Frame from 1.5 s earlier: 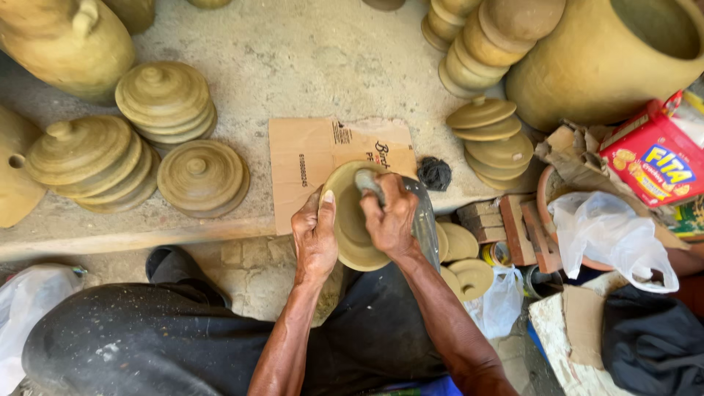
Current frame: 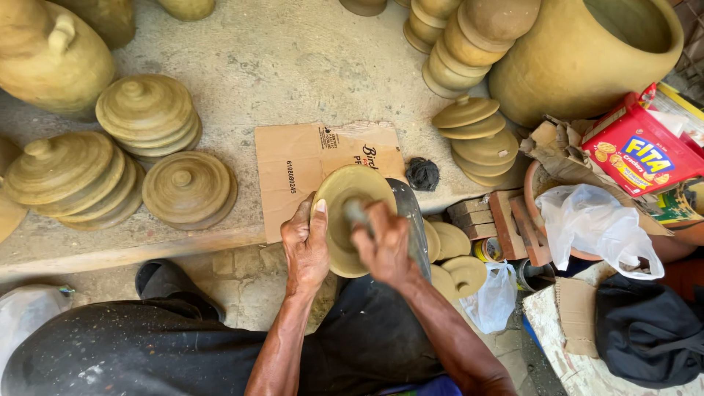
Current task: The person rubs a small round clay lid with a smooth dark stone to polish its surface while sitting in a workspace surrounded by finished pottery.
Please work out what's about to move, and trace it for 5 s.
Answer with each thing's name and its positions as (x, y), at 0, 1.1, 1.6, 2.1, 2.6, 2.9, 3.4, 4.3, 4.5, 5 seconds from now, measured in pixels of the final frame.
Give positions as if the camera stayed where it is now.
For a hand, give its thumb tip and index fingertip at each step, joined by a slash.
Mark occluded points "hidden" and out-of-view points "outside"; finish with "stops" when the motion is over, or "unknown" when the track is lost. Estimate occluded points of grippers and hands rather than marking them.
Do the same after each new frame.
smooth dark polishing stone: (357, 215) (373, 212) (378, 217) (369, 239) (368, 248) (358, 248) (369, 219) (403, 197) (415, 190) (381, 170)
left hand: (322, 203)/(325, 188) (323, 204)/(328, 189) (330, 205)/(331, 194) (332, 211)/(333, 201) (331, 211)/(334, 199) (331, 209)/(332, 197) (328, 211)/(330, 196) (325, 210)/(325, 195) (333, 213)/(334, 201) (335, 217)/(330, 198)
right hand: (359, 223)/(361, 218) (378, 223)/(381, 218) (374, 226)/(384, 230) (372, 250)/(381, 255) (374, 258)/(377, 252) (363, 262)/(368, 254) (369, 226)/(375, 223) (405, 196)/(404, 198) (427, 183)/(421, 185) (384, 170)/(380, 171)

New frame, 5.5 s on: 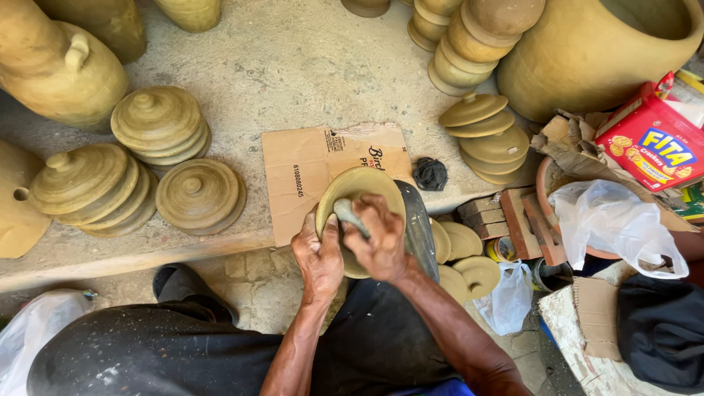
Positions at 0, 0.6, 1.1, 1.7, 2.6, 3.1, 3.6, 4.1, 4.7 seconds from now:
small round clay lid: (361, 222) (359, 222) (362, 224) (360, 222) (370, 225) (376, 233) (369, 228) (364, 223) (359, 221)
smooth dark polishing stone: (349, 215) (349, 212) (349, 212) (347, 210) (349, 211) (384, 172) (413, 196) (382, 177) (368, 187)
left hand: (330, 219)/(333, 203) (328, 218)/(331, 206) (331, 222)/(334, 206) (331, 221)/(332, 205) (346, 231)/(340, 208) (354, 241)/(350, 216) (342, 227)/(341, 209) (336, 222)/(338, 208) (327, 216)/(333, 216)
right hand: (358, 216)/(360, 214) (351, 223)/(353, 210) (352, 210)/(352, 204) (356, 211)/(358, 213) (370, 212)/(356, 206) (376, 183)/(374, 165) (417, 186)/(418, 199) (382, 179)/(384, 182) (368, 194)/(373, 188)

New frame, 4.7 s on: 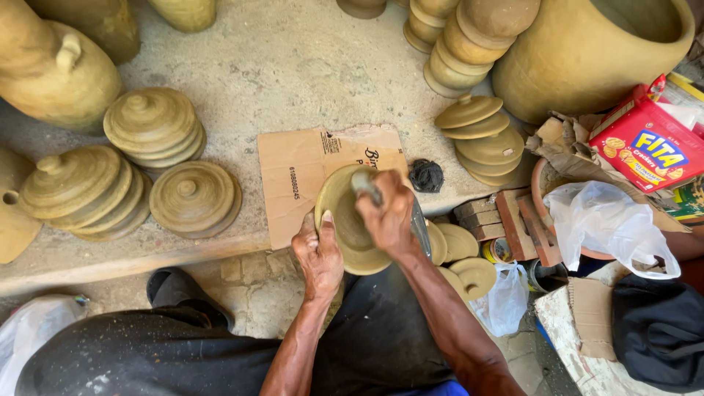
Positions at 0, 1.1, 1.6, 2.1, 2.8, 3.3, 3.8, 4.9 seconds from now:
smooth dark polishing stone: (366, 186) (369, 202) (356, 229) (382, 216) (380, 189) (355, 208) (352, 206) (361, 197)
left hand: (326, 215)/(332, 215) (329, 218)/(334, 216) (326, 212)/(329, 225) (330, 217)/(334, 206) (339, 225)/(335, 204) stops
right hand: (366, 194)/(371, 187) (368, 211)/(380, 206) (364, 229)/(376, 226) (384, 224)/(386, 218) (372, 198)/(376, 211) (353, 216)/(361, 206) (355, 203)/(369, 201) (366, 196)/(368, 194)

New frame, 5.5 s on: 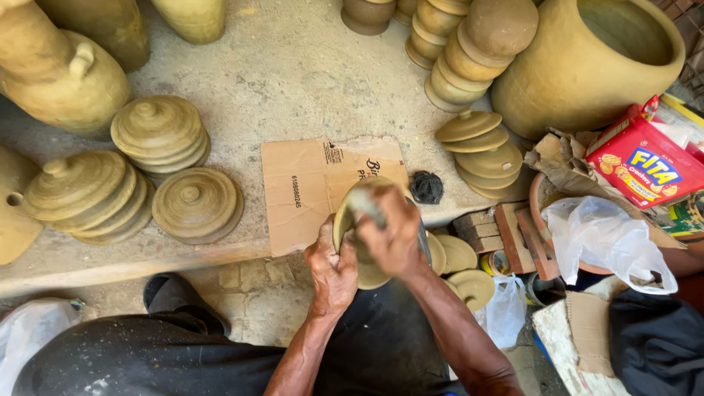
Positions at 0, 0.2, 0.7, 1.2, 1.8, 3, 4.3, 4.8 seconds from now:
small round clay lid: (370, 232) (374, 235) (383, 228) (388, 235) (372, 230) (361, 227) stops
smooth dark polishing stone: (365, 205) (385, 184) (363, 213) (409, 171) (402, 174) (356, 212) (364, 225) (374, 220)
left hand: (349, 232)/(347, 215) (350, 242)/(348, 217) (363, 245)/(360, 216) (367, 242)/(366, 218) (350, 234)/(344, 209) (331, 219)/(336, 228) (330, 221)/(336, 222) (332, 220)/(335, 230)
right hand: (374, 206)/(376, 199) (373, 195)/(374, 193) (376, 212)/(371, 198) (402, 176)/(406, 182) (402, 175)/(406, 184) (348, 224)/(356, 232) (367, 222)/(378, 227) (367, 227)/(374, 226)

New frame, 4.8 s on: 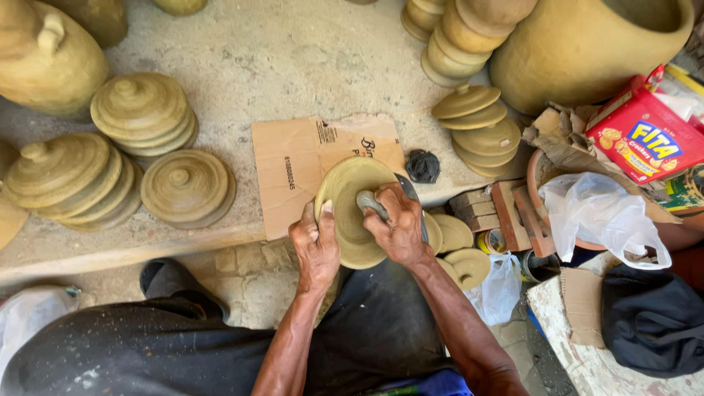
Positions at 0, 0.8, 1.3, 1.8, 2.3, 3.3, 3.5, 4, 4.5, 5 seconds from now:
small round clay lid: (357, 212) (357, 208) (362, 209) (366, 215) (365, 221) (366, 218) (368, 220) (366, 222) (368, 223) (371, 218)
smooth dark polishing stone: (371, 204) (377, 221) (363, 199) (357, 205) (378, 191) (367, 192) (358, 209) (374, 187) (376, 183) (365, 213)
left hand: (327, 204)/(331, 214) (326, 202)/(329, 209) (336, 212)/(335, 196) (341, 215)/(341, 200) (342, 221)/(338, 202) (342, 223)/(338, 203) (340, 218)/(338, 199) (342, 222)/(343, 203) (348, 225)/(345, 212) (345, 222)/(344, 204)
right hand: (364, 211)/(371, 210) (370, 238)/(379, 241) (365, 209)/(371, 207) (359, 201)/(368, 208) (382, 192)/(390, 186) (358, 210)/(367, 197) (365, 208)/(371, 200) (372, 184)/(377, 178) (369, 201)/(375, 191) (365, 221)/(376, 210)

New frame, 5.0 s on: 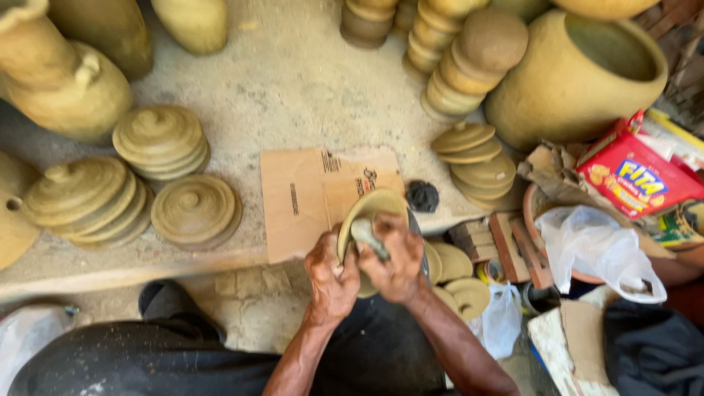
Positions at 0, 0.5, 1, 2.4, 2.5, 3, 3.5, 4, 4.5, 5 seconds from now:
small round clay lid: (373, 241) (382, 256) (386, 252) (375, 246) (377, 243) (375, 243) (369, 236) (364, 239) stops
smooth dark polishing stone: (367, 236) (393, 198) (420, 211) (388, 199) (358, 240) (395, 185) (356, 215) (360, 210) (364, 203) (354, 212)
left hand: (348, 245)/(348, 227) (369, 260)/(364, 236) (368, 252)/(367, 230) (359, 250)/(358, 229) (357, 250)/(357, 233) (357, 248)/(357, 234) (337, 231)/(341, 226) (326, 227)/(338, 237) (323, 229)/(333, 242) (322, 225)/(332, 240)
right hand: (368, 244)/(378, 234) (379, 210)/(384, 209) (428, 200)/(425, 213) (379, 209)/(386, 212) (362, 239)/(375, 241) (381, 199)/(385, 196) (363, 218)/(363, 206) (365, 212)/(369, 212) (354, 210)/(364, 212) (347, 233)/(352, 230)

